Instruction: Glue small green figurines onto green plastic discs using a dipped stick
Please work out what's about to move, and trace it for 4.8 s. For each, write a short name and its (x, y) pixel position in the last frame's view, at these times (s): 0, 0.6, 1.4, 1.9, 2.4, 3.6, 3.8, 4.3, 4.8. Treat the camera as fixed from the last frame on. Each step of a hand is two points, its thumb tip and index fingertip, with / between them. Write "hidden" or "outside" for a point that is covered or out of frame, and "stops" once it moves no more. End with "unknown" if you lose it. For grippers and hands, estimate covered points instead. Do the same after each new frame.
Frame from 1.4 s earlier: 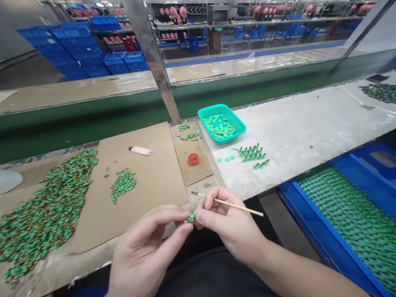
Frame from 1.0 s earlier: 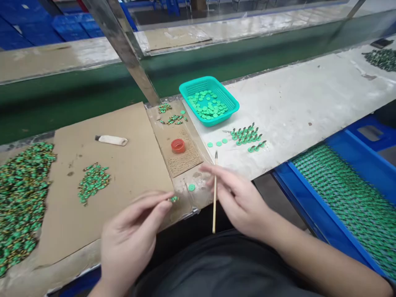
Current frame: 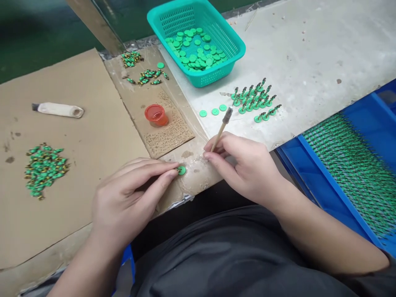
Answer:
thin wooden glue stick: (221, 130) (230, 135) (186, 128) (191, 135) (197, 144) (237, 152) (240, 168) (309, 172) (332, 154)
small green figurine: (178, 170) (184, 175) hidden hidden hidden hidden (172, 189) (281, 106) (285, 103)
green plastic disc: (182, 170) (182, 170) (182, 170) (182, 170) hidden (148, 226) (183, 181) (271, 114) (283, 110)
left hand: (174, 172)/(179, 170) (179, 175)/(184, 173) (175, 172)/(178, 171) (176, 174)/(179, 173) (177, 174)/(179, 176) (134, 203)/(144, 199) (179, 171)/(175, 170) (262, 109)/(254, 116) (213, 86)/(209, 93)
right hand: (206, 155)/(207, 161) (203, 158)/(207, 165) (175, 160)/(190, 174) (172, 163)/(183, 173) (172, 171)/(180, 174) (201, 164)/(208, 178) (215, 178)/(218, 189) (291, 170)/(281, 186) (312, 156)/(296, 167)

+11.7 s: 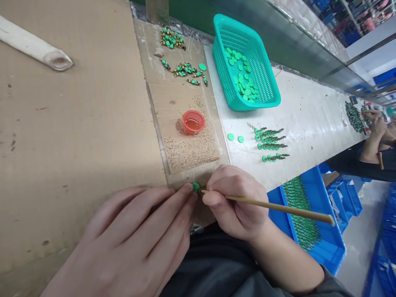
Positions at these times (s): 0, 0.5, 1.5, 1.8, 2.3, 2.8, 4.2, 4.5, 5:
thin wooden glue stick: (267, 205) (283, 169) (235, 238) (245, 235) (285, 274) (314, 267) (262, 171) (264, 168) (265, 168)
green plastic disc: (196, 187) (196, 187) (202, 196) stops
small green figurine: hidden hidden hidden hidden hidden outside (205, 197) (209, 196) (208, 196)
left hand: (175, 236)/(194, 217) (181, 226)/(199, 206) unknown
right hand: (202, 197)/(213, 215) (248, 169)/(240, 183) (203, 221)/(212, 221) (211, 217)/(218, 218) (229, 255)/(221, 266) unknown

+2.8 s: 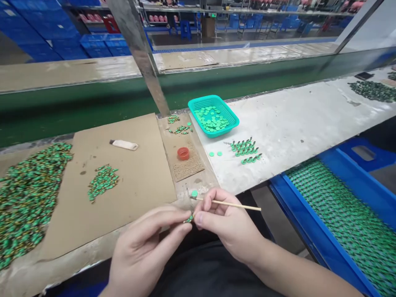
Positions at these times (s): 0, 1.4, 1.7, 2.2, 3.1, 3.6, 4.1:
thin wooden glue stick: (226, 204) (226, 169) (228, 167) (228, 166) (210, 170) (204, 182) (209, 163)
small green figurine: (189, 219) (191, 190) (195, 190) (196, 191) hidden hidden (198, 192)
left hand: (188, 221)/(190, 219) (188, 190)/(191, 190) (192, 191)/(197, 190) (194, 193)/(197, 191) (195, 193)/(199, 192) (195, 195)/(197, 196) (195, 194)/(196, 195)
right hand: (185, 233)/(207, 213) (215, 179)/(216, 184) (216, 179)/(218, 184) (215, 179)/(218, 186) (195, 189)/(194, 193) (196, 192)/(189, 189) (196, 181)/(202, 189)

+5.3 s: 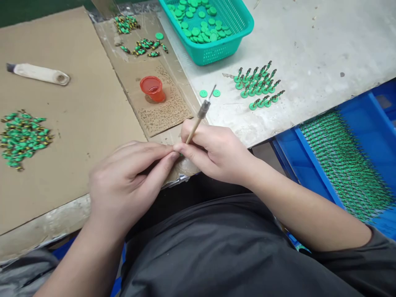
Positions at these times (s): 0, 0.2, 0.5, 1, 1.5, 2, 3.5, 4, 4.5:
thin wooden glue stick: (198, 120) (195, 123) (185, 126) (224, 119) (233, 153) (307, 135) hidden hidden (298, 68)
green plastic disc: hidden hidden hidden (146, 183) (174, 158) (246, 103) hidden hidden hidden
small green figurine: hidden hidden hidden (122, 172) (165, 152) (253, 95) hidden hidden hidden
large blue tray of figurines: (343, 165) (343, 165) (343, 165) (343, 165) (343, 165) (343, 165) (343, 165) (319, 141) outside
left hand: (173, 155)/(180, 154) (173, 155)/(179, 154) (173, 155)/(178, 156) (103, 162)/(140, 168) (170, 151)/(165, 149) (257, 94)/(245, 99) unknown
right hand: (174, 143)/(180, 155) (171, 146)/(174, 153) (167, 144)/(173, 155) (192, 134)/(202, 148) (214, 159)/(220, 172) (300, 135)/(294, 146) (306, 121)/(305, 131) outside outside/(385, 140)

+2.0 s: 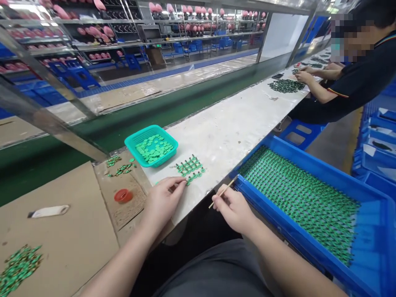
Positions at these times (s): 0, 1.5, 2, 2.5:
thin wooden glue stick: (223, 192) hidden hidden (214, 151)
large blue tray of figurines: (300, 200) (300, 200) (270, 175) (308, 176)
right hand: (212, 198)/(214, 205) (232, 176)/(238, 181) (369, 221)/(382, 223) (286, 167)/(283, 171)

